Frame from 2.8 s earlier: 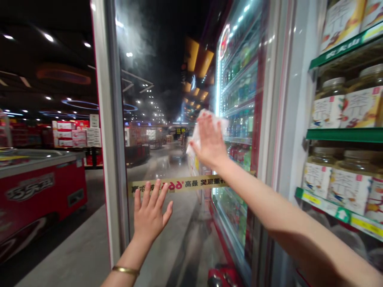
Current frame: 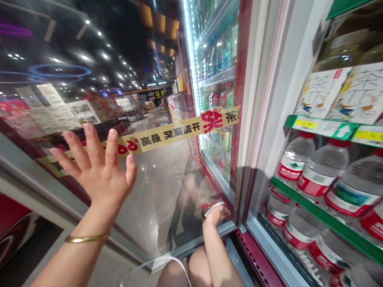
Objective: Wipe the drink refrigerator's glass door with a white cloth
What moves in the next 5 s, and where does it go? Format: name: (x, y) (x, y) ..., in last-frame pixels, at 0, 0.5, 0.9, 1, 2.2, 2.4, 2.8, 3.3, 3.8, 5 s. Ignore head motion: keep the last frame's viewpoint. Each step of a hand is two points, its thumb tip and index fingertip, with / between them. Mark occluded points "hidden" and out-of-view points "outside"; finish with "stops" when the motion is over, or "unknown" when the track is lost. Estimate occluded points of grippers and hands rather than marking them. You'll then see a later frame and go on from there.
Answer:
white cloth: hidden (218, 212) (227, 178) (219, 165) (56, 134) outside (218, 89) (224, 76) (196, 82) outside
left hand: (133, 158)/(111, 132) (134, 160)/(111, 132) (135, 157)/(115, 133) (136, 156)/(116, 132) (126, 181)/(84, 174) (123, 183)/(84, 173) (133, 168)/(113, 148) unknown

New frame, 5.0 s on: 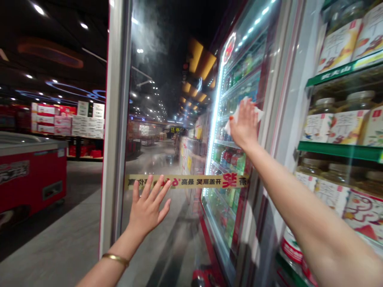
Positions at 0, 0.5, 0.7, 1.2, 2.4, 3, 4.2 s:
white cloth: (244, 119) (252, 109) (197, 140) (194, 168) (241, 119) (205, 194) hidden
left hand: (170, 199)/(170, 182) (170, 199)/(169, 182) (171, 199)/(170, 182) (170, 200)/(170, 183) (165, 192)/(162, 175) (163, 194)/(162, 177) (164, 196)/(162, 178)
right hand: (224, 122)/(234, 107) (233, 107)/(247, 95) (197, 145)/(196, 127) (197, 167)/(192, 147) (220, 125)/(231, 104) (205, 197)/(203, 183) unknown

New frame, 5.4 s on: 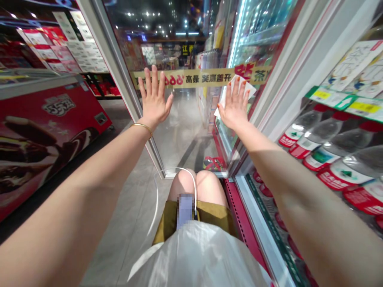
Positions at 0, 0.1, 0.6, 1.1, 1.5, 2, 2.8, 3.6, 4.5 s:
white cloth: (235, 96) (234, 97) (227, 65) (224, 90) (239, 99) (238, 72) outside outside outside
left hand: (175, 96)/(164, 70) (175, 96)/(164, 70) (169, 101)/(160, 76) (168, 103)/(161, 77) (167, 104)/(160, 79) (168, 104)/(160, 80) (171, 98)/(162, 75) stops
right hand: (218, 103)/(230, 84) (218, 103)/(229, 84) (212, 80)/(225, 48) (208, 102)/(221, 78) (221, 110)/(236, 91) unknown

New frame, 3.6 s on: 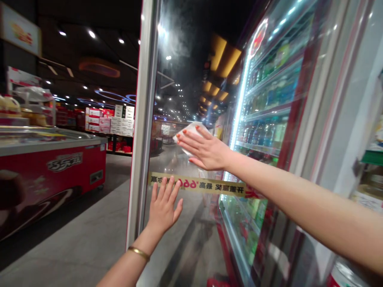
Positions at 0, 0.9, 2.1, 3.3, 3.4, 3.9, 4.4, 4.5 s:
white cloth: (192, 140) (162, 131) (288, 151) (207, 126) (182, 132) (174, 105) (281, 94) (204, 94)
left hand: (181, 198)/(180, 182) (180, 199)/(179, 182) (187, 184)/(188, 167) (187, 184)/(186, 167) (187, 184)/(185, 166) (189, 185)/(187, 167) (190, 192)/(186, 174) (189, 191)/(186, 174)
right hand: (195, 143)/(183, 123) (162, 135)/(153, 112) (257, 161)/(276, 142) (200, 127)/(210, 105) (183, 138)/(182, 116) (168, 108)/(175, 87) (263, 81)/(284, 63) (195, 97)/(204, 75)

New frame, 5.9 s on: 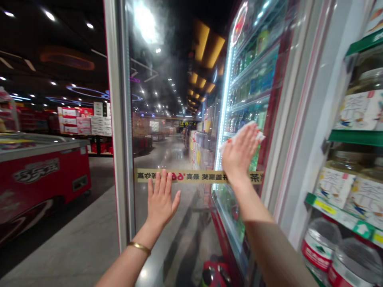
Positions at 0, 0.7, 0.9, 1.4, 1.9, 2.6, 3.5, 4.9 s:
white cloth: (242, 140) (250, 167) (159, 162) (254, 189) (250, 209) (197, 243) (233, 172) (184, 165)
left hand: (179, 190)/(171, 174) (163, 198)/(157, 183) (161, 201)/(157, 187) (163, 198)/(157, 186) (163, 199)/(158, 186) (162, 200)/(157, 185) (163, 197)/(158, 185) (190, 183)/(189, 163)
right hand: (228, 143)/(245, 124) (234, 168)/(255, 154) (153, 172)/(149, 152) (236, 191)/(253, 180) (219, 211)/(219, 195) (195, 241)/(192, 227) (218, 178)/(232, 164) (231, 188)/(239, 171)

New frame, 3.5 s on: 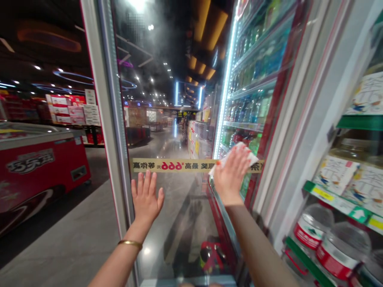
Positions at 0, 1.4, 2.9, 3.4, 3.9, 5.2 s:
white cloth: (234, 162) (183, 155) (208, 161) (218, 160) (227, 146) (239, 152)
left hand: (161, 187)/(156, 175) (189, 173)/(188, 153) (201, 168)/(216, 152) (212, 160)/(229, 152) (222, 153)/(238, 145) (232, 170)/(249, 155)
right hand: (217, 168)/(233, 154) (230, 178)/(240, 161) (233, 185)/(244, 172) (232, 185)/(242, 172) (233, 185)/(241, 172) (238, 190)/(233, 182)

